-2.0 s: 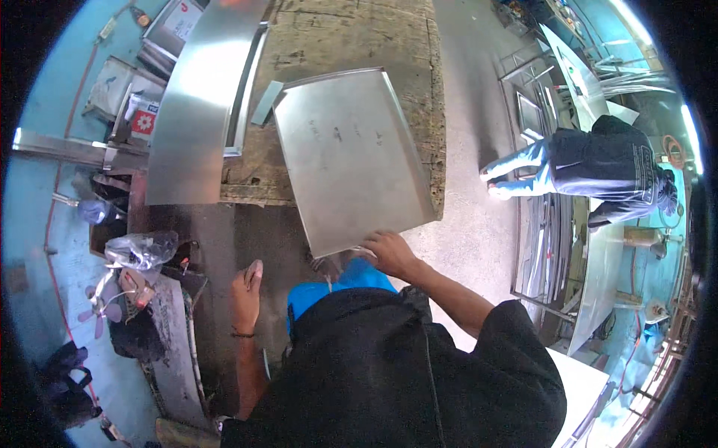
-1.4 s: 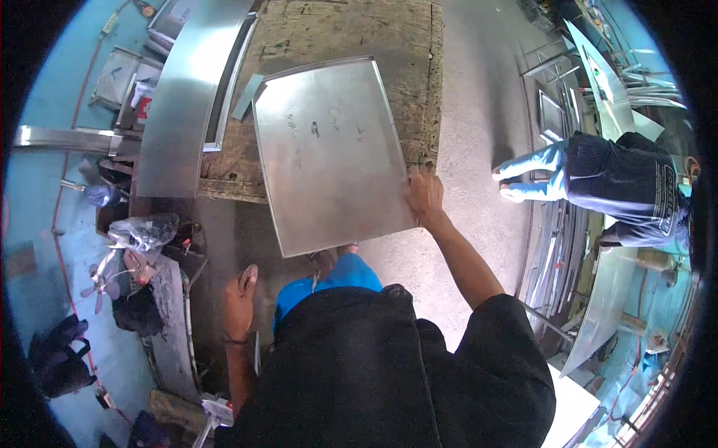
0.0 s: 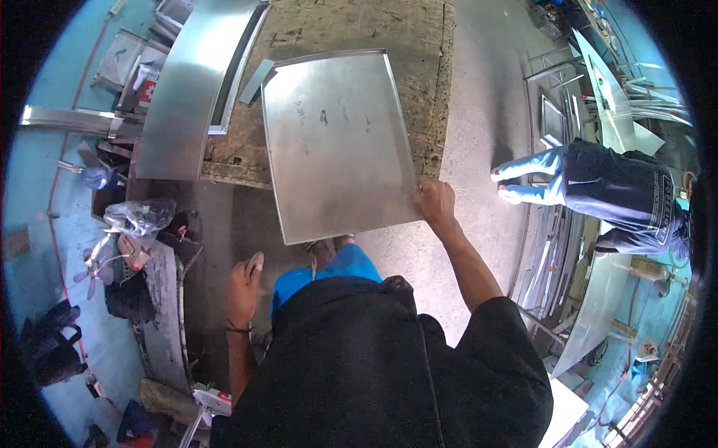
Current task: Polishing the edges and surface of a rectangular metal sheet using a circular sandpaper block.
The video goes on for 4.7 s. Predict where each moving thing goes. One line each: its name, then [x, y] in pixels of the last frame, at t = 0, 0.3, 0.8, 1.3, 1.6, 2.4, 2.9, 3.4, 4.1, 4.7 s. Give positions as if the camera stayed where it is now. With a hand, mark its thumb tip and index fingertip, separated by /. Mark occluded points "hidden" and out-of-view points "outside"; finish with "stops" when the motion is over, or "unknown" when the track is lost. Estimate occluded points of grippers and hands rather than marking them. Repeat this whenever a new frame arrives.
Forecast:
left hand: [260, 263]/[258, 256] [261, 263]/[257, 256] [262, 261]/[262, 251] [265, 259]/[263, 251] [266, 260]/[263, 252] [255, 265]/[252, 260] stops
right hand: [417, 193]/[422, 192] [399, 234]/[397, 224] [415, 224]/[413, 218] [414, 225]/[411, 220] [393, 229]/[391, 224] [334, 248]/[331, 236] [302, 248]/[299, 239] [398, 197]/[408, 191] [424, 207]/[430, 208] [422, 182]/[429, 183]

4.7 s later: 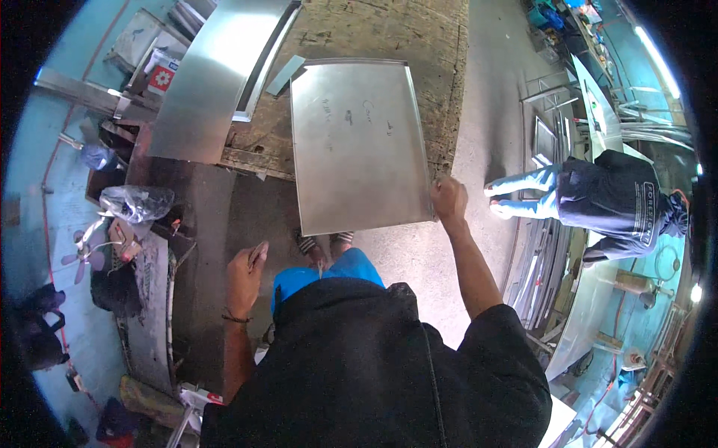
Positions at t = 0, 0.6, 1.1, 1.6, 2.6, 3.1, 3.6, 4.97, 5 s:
green circular sandpaper block: [255, 256] [249, 265] [257, 255] [313, 233] hidden hidden hidden hidden hidden
left hand: [264, 252]/[262, 245] [260, 259]/[255, 257] [268, 251]/[263, 246] [318, 236]/[314, 232] [406, 241]/[401, 240] [392, 242]/[388, 240] [409, 236]/[404, 237] stops
right hand: [430, 186]/[437, 188] [424, 225]/[424, 217] [427, 223]/[426, 219] [437, 207]/[437, 200] [373, 161]/[365, 138] stops

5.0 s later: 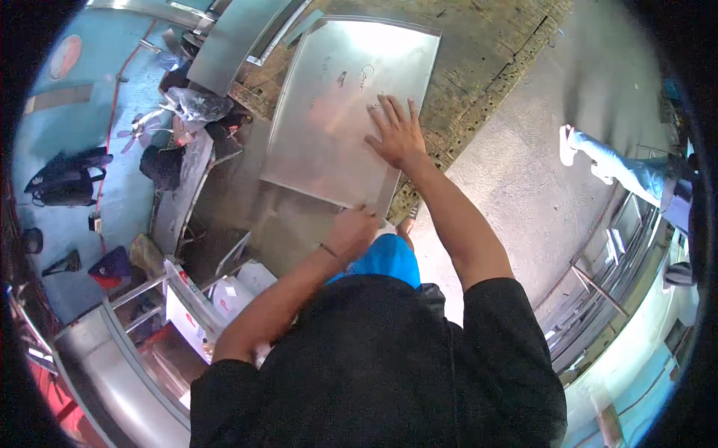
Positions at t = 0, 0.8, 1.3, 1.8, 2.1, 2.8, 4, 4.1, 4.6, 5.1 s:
green circular sandpaper block: hidden hidden hidden hidden hidden hidden [276, 178] [280, 182] [311, 200] [303, 200]
left hand: [363, 227]/[366, 223] [354, 223]/[354, 218] [342, 217]/[344, 213] [359, 217]/[352, 215] [348, 213]/[343, 213] [282, 230]/[282, 224] [274, 191]/[274, 172] [281, 193]/[282, 173] [314, 216]/[315, 191] [318, 214]/[306, 195]

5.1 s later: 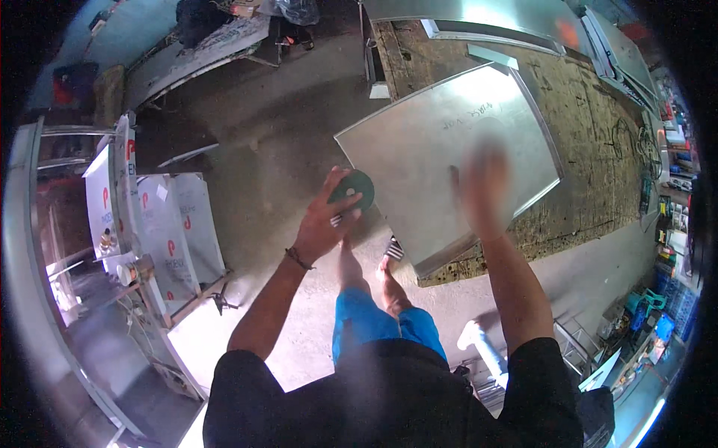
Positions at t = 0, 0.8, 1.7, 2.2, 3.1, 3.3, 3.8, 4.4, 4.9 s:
green circular sandpaper block: [351, 192] [332, 152] [333, 165] [324, 161] [340, 184] [335, 174] [326, 163] [339, 187] [362, 221]
left hand: [353, 216]/[361, 191] [341, 149]/[327, 150] [350, 174]/[333, 151] [337, 150]/[321, 147] [346, 168]/[326, 158] [345, 163]/[326, 153] [341, 159]/[326, 147] [355, 182]/[338, 169] [364, 206]/[351, 191]

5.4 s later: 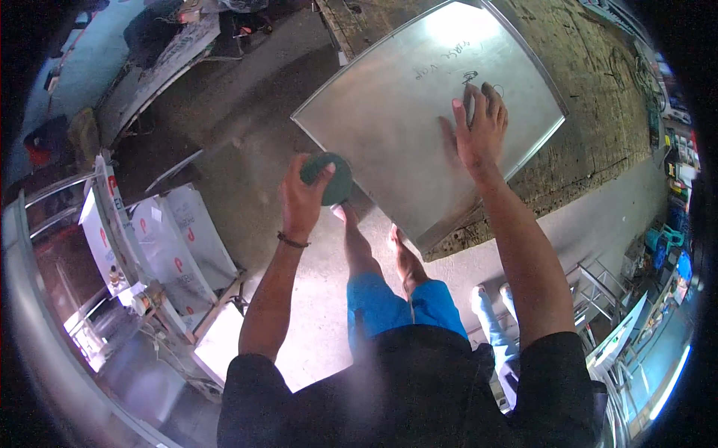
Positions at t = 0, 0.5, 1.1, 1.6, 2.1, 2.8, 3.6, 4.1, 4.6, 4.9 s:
green circular sandpaper block: [325, 179] [371, 226] [392, 248] [393, 249] [372, 235] [381, 244] [385, 244] [335, 195] [314, 178] [278, 139]
left hand: [342, 173]/[325, 164] [373, 211]/[359, 203] [395, 232]/[380, 227] [396, 237]/[379, 228] [383, 227]/[363, 222] [393, 237]/[374, 229] [391, 238]/[375, 228] [343, 187]/[323, 180] [314, 161]/[291, 157] [280, 125]/[257, 124]

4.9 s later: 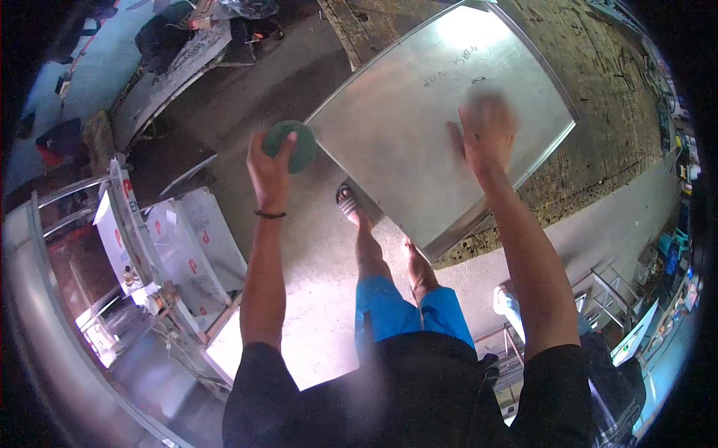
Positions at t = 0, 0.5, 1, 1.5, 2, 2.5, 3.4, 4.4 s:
green circular sandpaper block: [288, 147] [304, 154] [291, 148] [320, 174] [352, 202] [370, 224] [394, 247] [410, 264]
left hand: [289, 133]/[268, 132] [306, 140]/[286, 141] [304, 140]/[284, 141] [330, 163]/[307, 155] [354, 188]/[336, 180] [375, 209]/[354, 201] [397, 234]/[379, 224] [411, 253]/[391, 243]

